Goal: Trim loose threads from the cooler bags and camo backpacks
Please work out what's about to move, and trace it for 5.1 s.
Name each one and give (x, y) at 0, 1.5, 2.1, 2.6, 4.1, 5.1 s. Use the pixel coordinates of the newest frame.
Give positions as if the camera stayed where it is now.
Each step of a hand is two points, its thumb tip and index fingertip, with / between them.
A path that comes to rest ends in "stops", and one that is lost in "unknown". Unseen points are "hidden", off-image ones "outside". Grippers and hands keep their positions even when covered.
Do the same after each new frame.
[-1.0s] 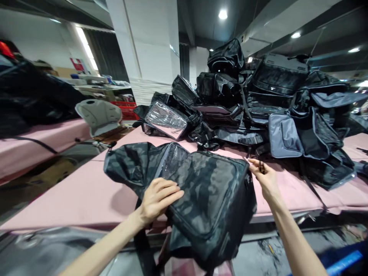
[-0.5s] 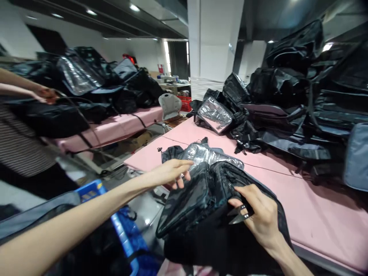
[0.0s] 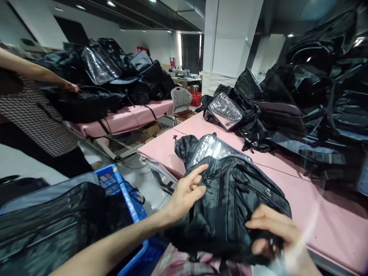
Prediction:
camo cooler bag with foil lining: (227, 201) (203, 225) (202, 228) (204, 227) (220, 219) (218, 222)
small black thread snips: (273, 247) (209, 202) hidden hidden (188, 245) (213, 225)
left hand: (204, 186)/(208, 166) (180, 209)/(181, 213) (168, 214)/(174, 217) (168, 212)/(173, 216) (174, 212)/(171, 209) (175, 225)/(174, 220)
right hand: (253, 230)/(246, 220) (206, 205)/(205, 197) (180, 212)/(186, 215) (180, 212)/(187, 215) (189, 238)/(182, 238) (215, 220)/(210, 214)

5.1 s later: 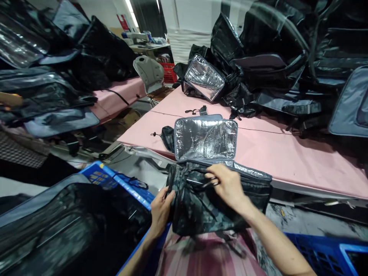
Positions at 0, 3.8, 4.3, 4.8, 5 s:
camo cooler bag with foil lining: (213, 180) (232, 163) stops
small black thread snips: (208, 182) (233, 204) (229, 210) (232, 205) (229, 206)
left hand: (174, 192)/(174, 189) (226, 205)/(226, 207) (228, 210)/(224, 205) (224, 208)/(223, 210) (224, 209)/(224, 209)
right hand: (209, 178)/(204, 175) (234, 204)/(234, 202) (229, 198)/(227, 205) (234, 207)/(233, 205) (229, 207)/(227, 203)

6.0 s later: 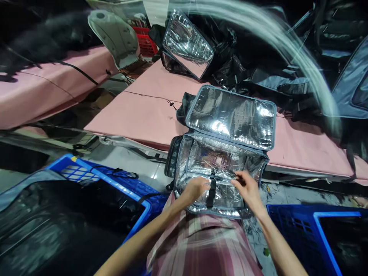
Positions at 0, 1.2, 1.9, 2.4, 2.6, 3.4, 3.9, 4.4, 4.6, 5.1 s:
small black thread snips: (237, 179) (235, 136) (237, 137) (236, 135) (236, 135) (236, 136) (235, 133) (234, 133) (234, 135) (230, 134)
right hand: (232, 179)/(232, 172) (240, 137)/(240, 135) (245, 137)/(240, 136) (243, 136)/(238, 133) (244, 136)/(239, 134) (242, 138)/(238, 137) (242, 134)/(237, 133) (240, 135)/(237, 134) (238, 135)/(237, 134) (233, 133)/(234, 133)

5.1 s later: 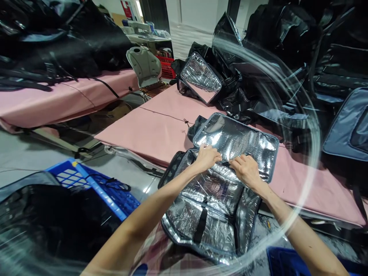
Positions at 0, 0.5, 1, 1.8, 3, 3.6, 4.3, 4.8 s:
camo cooler bag with foil lining: (218, 185) (219, 186) (220, 189) (215, 182) (216, 185) (221, 190) stops
small black thread snips: (227, 163) (237, 168) (236, 169) (210, 154) (238, 180) (239, 189) (243, 187) (242, 186)
left hand: (220, 156)/(219, 161) (225, 166)/(224, 166) (230, 170)/(229, 170) (204, 152)/(204, 155) (205, 168)/(213, 167) (229, 176)/(226, 178) (227, 177)/(229, 180) (225, 171)/(227, 176)
right hand: (230, 163)/(231, 163) (244, 168)/(240, 166) (242, 171)/(238, 169) (214, 154)/(213, 153) (244, 181)/(243, 178) (244, 192)/(242, 190) (246, 188)/(243, 185) (244, 186)/(241, 185)

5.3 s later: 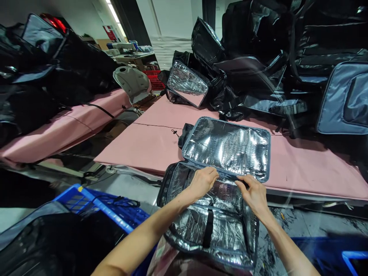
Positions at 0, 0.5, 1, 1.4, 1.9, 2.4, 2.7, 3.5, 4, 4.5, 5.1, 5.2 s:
small black thread snips: (236, 179) (229, 178) (234, 179) (230, 182) (236, 183) (234, 180) (234, 179) (233, 178) (225, 177) (234, 178) (228, 177) (228, 177)
left hand: (217, 176)/(218, 179) (217, 168)/(218, 174) (214, 176)/(215, 183) (220, 173)/(218, 176) (222, 176)/(219, 178) (219, 174)/(220, 175) (218, 173)/(220, 174) (213, 172)/(214, 175) (211, 173)/(213, 176) (219, 173)/(217, 179) stops
right hand: (237, 180)/(236, 179) (229, 177)/(229, 175) (234, 180)/(233, 177) (237, 184)/(234, 182) (238, 184)/(236, 181) (236, 180)/(234, 180) (235, 179)/(234, 179) (232, 178)/(231, 179) (225, 176)/(224, 177) (235, 178)/(234, 178) (228, 177)/(227, 178) (228, 177)/(228, 178)

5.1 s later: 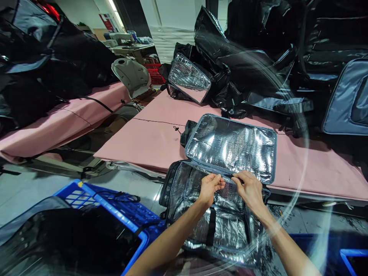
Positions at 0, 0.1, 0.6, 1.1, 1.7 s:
small black thread snips: (233, 177) (234, 177) (234, 176) (233, 174) (210, 167)
left hand: (223, 174)/(221, 179) (223, 174)/(221, 180) (223, 174)/(221, 180) (197, 162)/(198, 162) (199, 162)/(199, 164)
right hand: (234, 177)/(233, 178) (234, 177)/(234, 178) (233, 175)/(232, 176) (233, 175)/(232, 172) (212, 167)/(211, 166)

